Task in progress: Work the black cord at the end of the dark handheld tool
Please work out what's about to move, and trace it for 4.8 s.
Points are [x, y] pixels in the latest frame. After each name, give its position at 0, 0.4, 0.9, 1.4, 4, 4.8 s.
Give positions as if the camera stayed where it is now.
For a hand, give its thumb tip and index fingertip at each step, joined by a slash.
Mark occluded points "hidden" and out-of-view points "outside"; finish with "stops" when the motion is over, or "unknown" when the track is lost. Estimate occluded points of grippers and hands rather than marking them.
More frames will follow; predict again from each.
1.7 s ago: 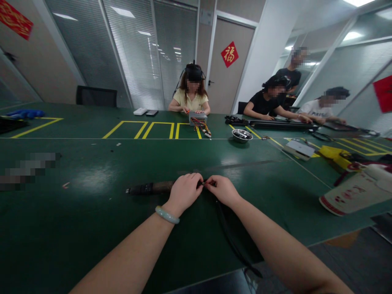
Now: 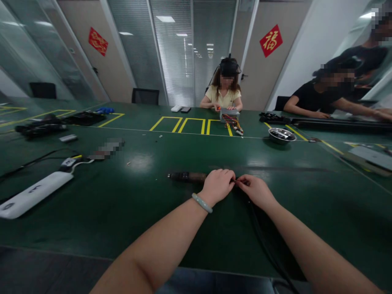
dark electric screwdriver with black cord: [202, 178] [202, 178] [201, 177] [201, 178] [338, 190] [338, 190]

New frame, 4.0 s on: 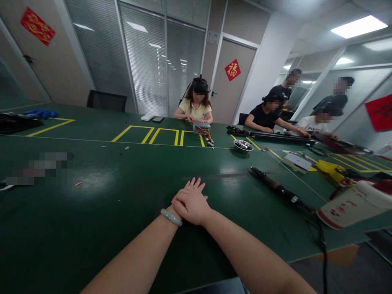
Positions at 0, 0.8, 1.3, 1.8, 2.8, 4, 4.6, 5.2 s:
dark electric screwdriver with black cord: [279, 189] [279, 189] [279, 189] [277, 188] [178, 191] stops

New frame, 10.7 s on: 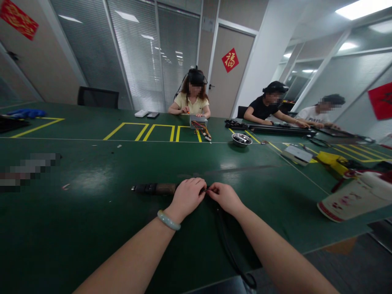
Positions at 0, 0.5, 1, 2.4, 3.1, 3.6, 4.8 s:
dark electric screwdriver with black cord: [170, 189] [170, 190] [170, 190] [170, 190] [170, 189] [169, 190] [291, 196]
left hand: [204, 192]/[206, 190] [204, 192]/[206, 190] [204, 192]/[206, 189] [204, 192]/[206, 191] [203, 192]/[206, 191] [203, 192]/[209, 181] [203, 197]/[204, 182]

